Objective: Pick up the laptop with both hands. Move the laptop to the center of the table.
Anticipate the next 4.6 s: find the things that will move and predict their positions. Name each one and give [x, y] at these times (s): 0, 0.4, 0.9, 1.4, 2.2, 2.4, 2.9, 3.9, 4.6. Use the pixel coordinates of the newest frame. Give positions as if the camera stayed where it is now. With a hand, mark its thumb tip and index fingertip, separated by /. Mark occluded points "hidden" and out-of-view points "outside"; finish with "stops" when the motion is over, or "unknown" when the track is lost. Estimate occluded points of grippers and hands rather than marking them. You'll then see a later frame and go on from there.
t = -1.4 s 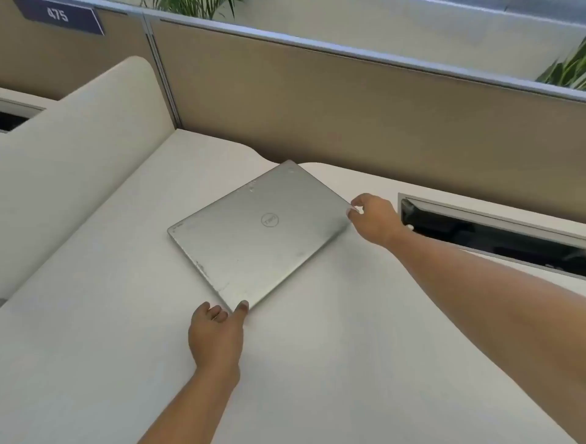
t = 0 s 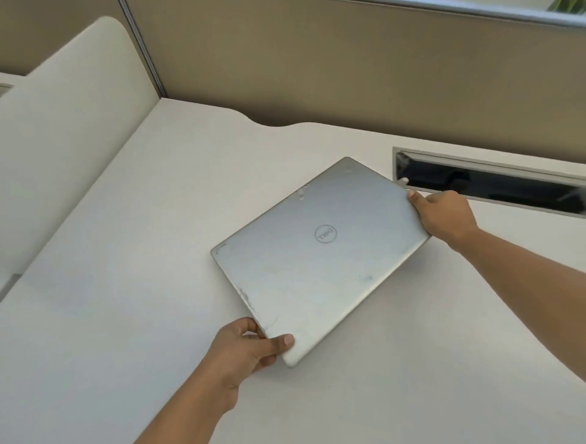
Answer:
silver Dell laptop: [326, 244] [371, 322] [383, 358] [382, 365] [380, 361] [382, 362] [381, 362] [383, 369] [389, 387]
left hand: [296, 345]/[277, 335] outside/[308, 432] outside outside outside/[288, 431] [319, 405]/[268, 364] [345, 414]/[294, 357] [298, 374]/[282, 373] [298, 335]/[283, 323]
right hand: [409, 190]/[423, 223] [472, 259]/[499, 297] [486, 301]/[517, 341] [484, 317]/[505, 357] [480, 338]/[491, 328] [482, 338]/[491, 329] [453, 319]/[472, 303] [435, 319]/[458, 303] [463, 380]/[502, 378]

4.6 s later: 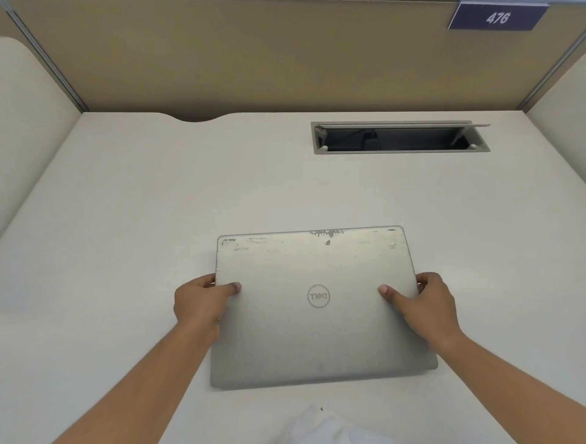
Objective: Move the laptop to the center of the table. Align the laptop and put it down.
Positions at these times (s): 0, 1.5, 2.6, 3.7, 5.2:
silver Dell laptop: [320, 303] [320, 308] [310, 244] [303, 199] [304, 199]
left hand: [242, 284]/[225, 276] [243, 297]/[221, 299] [252, 232]/[214, 250] [255, 192]/[226, 208] [289, 196]/[275, 176]
right hand: [380, 286]/[411, 279] [386, 297]/[415, 292] [369, 227]/[399, 233] [357, 183]/[382, 193] [303, 193]/[313, 171]

